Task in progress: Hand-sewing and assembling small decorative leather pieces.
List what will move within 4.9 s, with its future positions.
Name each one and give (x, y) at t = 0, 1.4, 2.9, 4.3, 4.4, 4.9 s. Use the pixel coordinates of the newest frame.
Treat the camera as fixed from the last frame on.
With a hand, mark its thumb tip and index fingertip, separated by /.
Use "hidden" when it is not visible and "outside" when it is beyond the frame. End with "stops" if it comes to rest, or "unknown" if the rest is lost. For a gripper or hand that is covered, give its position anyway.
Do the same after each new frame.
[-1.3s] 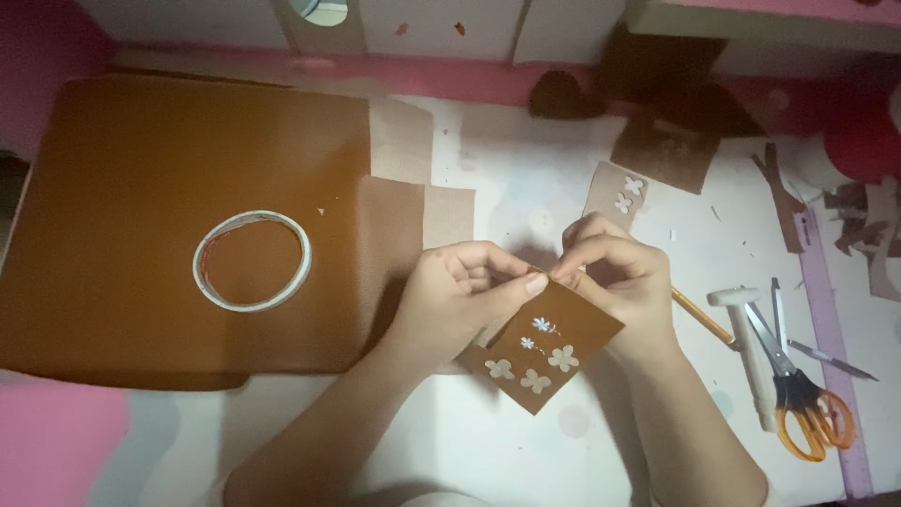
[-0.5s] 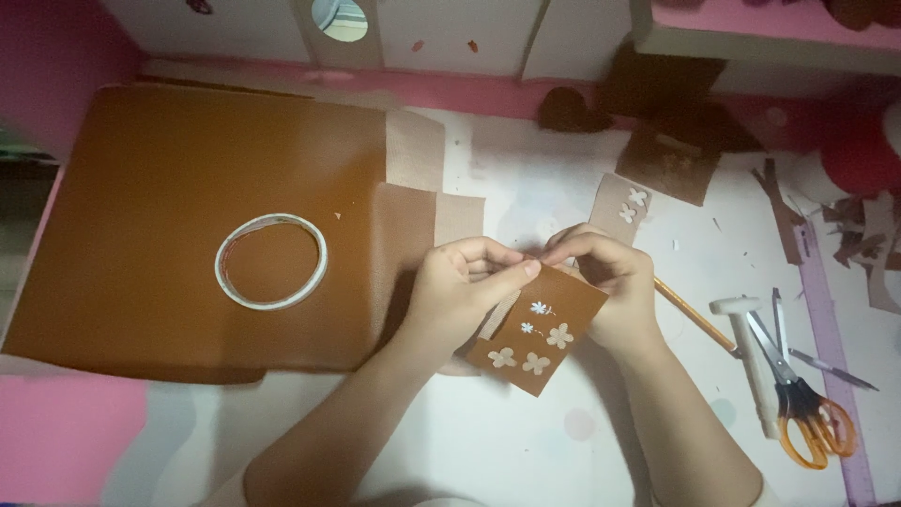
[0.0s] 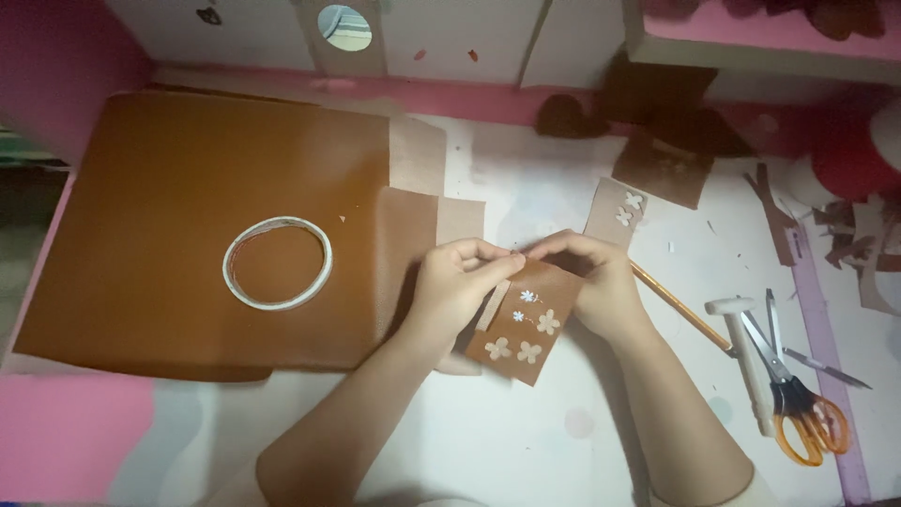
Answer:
brown leather piece with flower decorations: (525, 318) (532, 308) (534, 289) (546, 286) stops
sewing needle with thread: hidden hidden (536, 255) (546, 266) stops
left hand: (518, 264)/(509, 262) (519, 263)/(512, 258) (511, 251)/(507, 245) (525, 258)/(530, 253) (532, 258)/(535, 252) (534, 250)/(538, 259)
right hand: (526, 280)/(531, 260) (563, 251)/(561, 237) (870, 353)/(862, 330) (563, 273)/(561, 267) stops

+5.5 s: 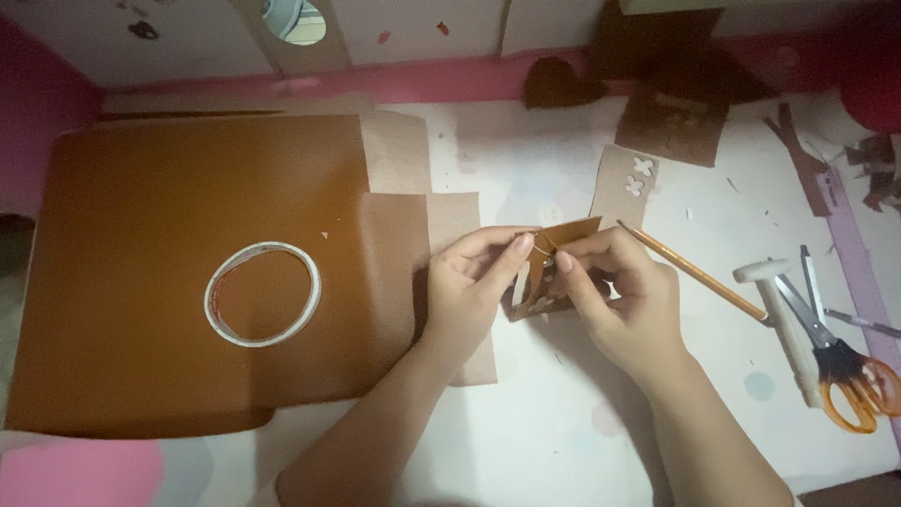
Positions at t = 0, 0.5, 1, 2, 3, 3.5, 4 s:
sewing needle with thread: (546, 246) (548, 250) (551, 249) (549, 250) (554, 251) (580, 236) (539, 248)
left hand: (524, 242)/(530, 236) (527, 248)/(519, 237) (526, 249)/(523, 237) (530, 246)/(526, 235) (532, 258)/(542, 252) (515, 239)/(514, 229) (518, 241)/(518, 229)
right hand: (563, 252)/(561, 250) (562, 260)/(564, 251) (564, 260)/(564, 253) (564, 260)/(563, 250) (555, 259)/(553, 255) (588, 252)/(578, 223) (555, 265)/(557, 257)

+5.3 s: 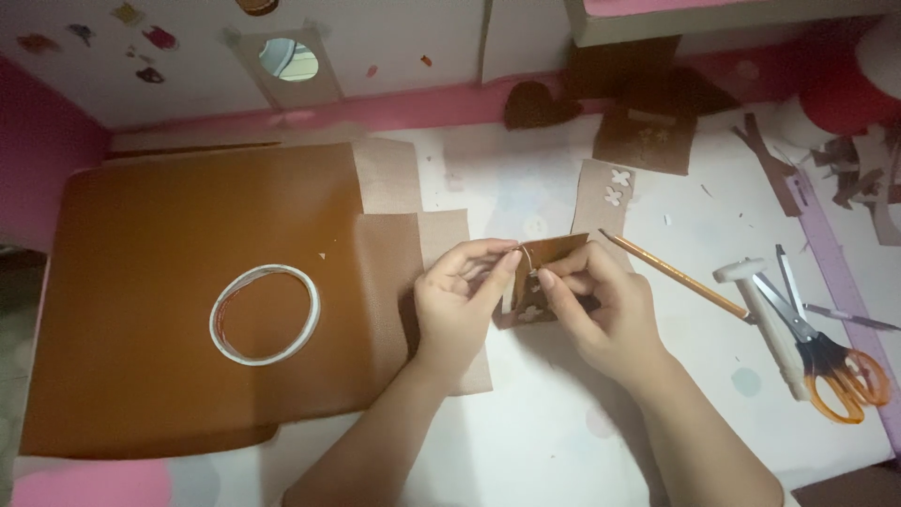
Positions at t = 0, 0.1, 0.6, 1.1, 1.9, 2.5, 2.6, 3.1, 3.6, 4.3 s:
brown leather piece with flower decorations: (532, 279) (532, 279) (534, 284) (633, 222) (640, 198) (624, 216) (625, 219) (633, 223) (722, 125) (612, 136)
sewing needle with thread: (531, 261) (531, 261) (537, 263) (606, 200) (618, 207) (615, 219) (615, 220) (617, 212) (638, 215) (578, 192)
left hand: (515, 257)/(513, 246) (515, 258)/(514, 244) (521, 266)/(520, 255) (607, 253)/(586, 176) (572, 213)/(580, 164) (555, 216)/(571, 194) (562, 217)/(578, 189) (583, 229)/(586, 196) (620, 238)/(650, 204) (569, 241)/(575, 196)
right hand: (548, 274)/(547, 275) (548, 273)/(547, 274) (549, 273)/(548, 274) (629, 246)/(659, 224) (650, 240)/(684, 240) (641, 256)/(675, 251) (642, 263)/(678, 256) (638, 258)/(675, 241) (658, 254)/(686, 257) (573, 205)/(590, 197)

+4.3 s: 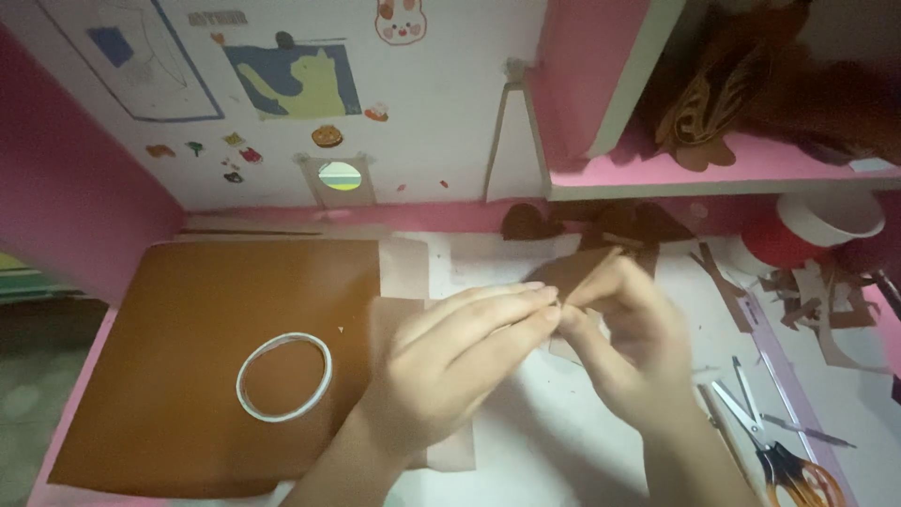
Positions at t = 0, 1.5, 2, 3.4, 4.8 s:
brown leather piece with flower decorations: (574, 276) (532, 344) (538, 365) (550, 456) (529, 368)
sewing needle with thread: (560, 304) (523, 354) (540, 330) hidden (562, 340)
left hand: (547, 342)/(550, 312) (513, 361)/(522, 355) (517, 367)/(528, 365) (520, 408)/(522, 393) (508, 385)/(508, 384)
right hand: (556, 314)/(570, 309) (521, 372)/(522, 363) (546, 329)/(541, 329) (819, 279)/(818, 275) (600, 335)/(575, 332)

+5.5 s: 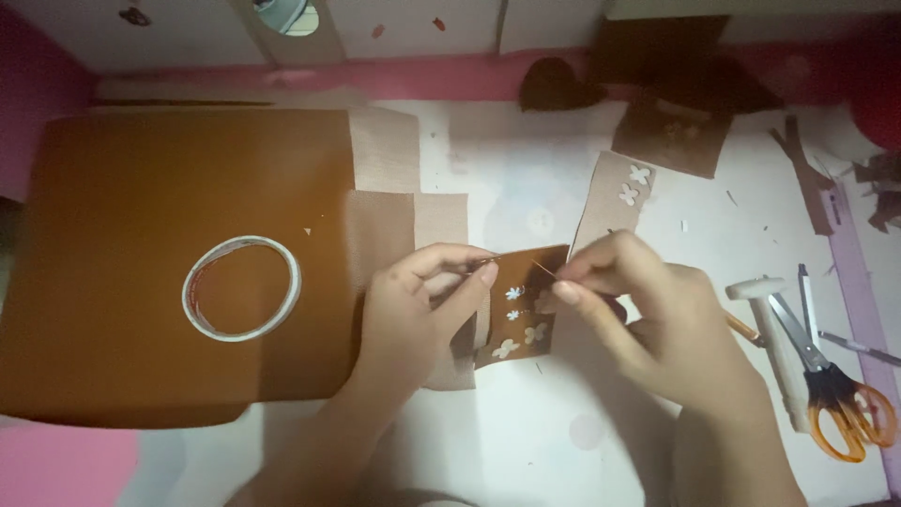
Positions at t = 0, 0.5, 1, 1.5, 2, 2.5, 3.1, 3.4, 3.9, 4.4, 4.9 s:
brown leather piece with flower decorations: (521, 306) (522, 317) (517, 298) (500, 246) (526, 308) (529, 312) (555, 347) (551, 409) (549, 386) (538, 337) (502, 304)
sewing needle with thread: (545, 270) (523, 273) (525, 279) (552, 277) (552, 327) (552, 333) (555, 338) (551, 337) (531, 299) (594, 262) (645, 232)
left hand: (488, 283)/(495, 262) (491, 289)/(495, 264) (500, 288)/(498, 270) (469, 272)/(472, 256) (522, 338)/(512, 336) (529, 348)/(518, 352) (527, 349)/(529, 323) (523, 358)/(530, 341) (516, 332)/(514, 319) (510, 294)/(513, 283) (474, 269)/(470, 258)
right hand: (564, 290)/(573, 276) (545, 295)/(553, 292) (537, 296)/(541, 290) (568, 288)/(571, 282) (593, 294)/(578, 311) (586, 298)/(582, 316) (582, 303)/(579, 318) (572, 311)/(577, 326) (553, 313)/(544, 303) (538, 310)/(539, 275) (834, 186)/(871, 196)

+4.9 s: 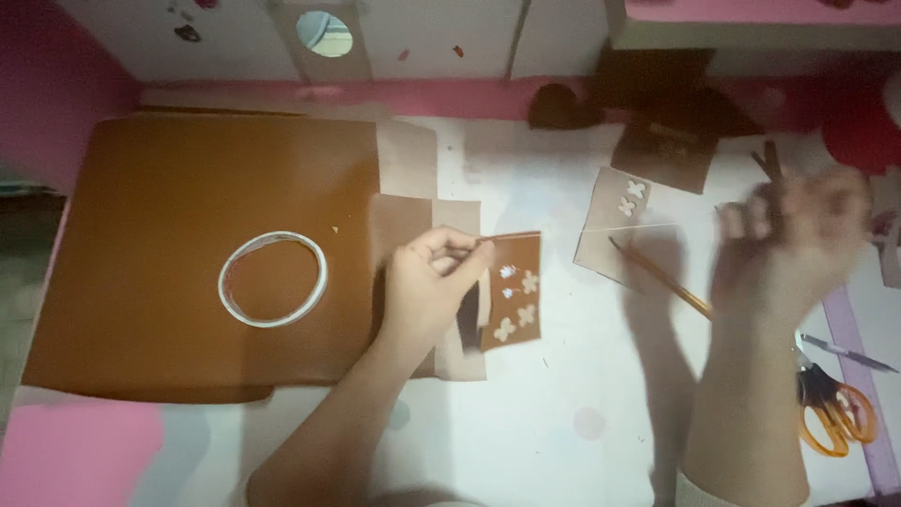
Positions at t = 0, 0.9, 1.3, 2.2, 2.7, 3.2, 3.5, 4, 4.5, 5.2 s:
brown leather piece with flower decorations: (507, 289) (524, 276) (521, 280) (525, 259) (528, 259) (536, 268) (582, 250) (694, 280) (690, 300) (703, 307)
sewing needle with thread: (633, 227) (528, 245) (527, 260) (523, 242) (528, 242) (566, 239) (624, 226) (693, 272) stops
left hand: (482, 256)/(479, 247) (496, 240)/(500, 227) (504, 240)/(499, 232) (509, 243)/(509, 232) (510, 245)/(511, 237) (494, 238)/(492, 225) (533, 235)/(539, 208) (631, 264)/(627, 231) (622, 258)/(640, 257) (634, 295)/(637, 262)
right hand: (789, 186)/(817, 193) (542, 235)/(539, 224) (533, 257)/(528, 245) (531, 256)/(532, 252) (534, 256)/(531, 252) (594, 228)/(589, 220) (643, 271)/(657, 230) (704, 310)/(748, 302) (710, 329)/(757, 332) (709, 331)/(747, 328)

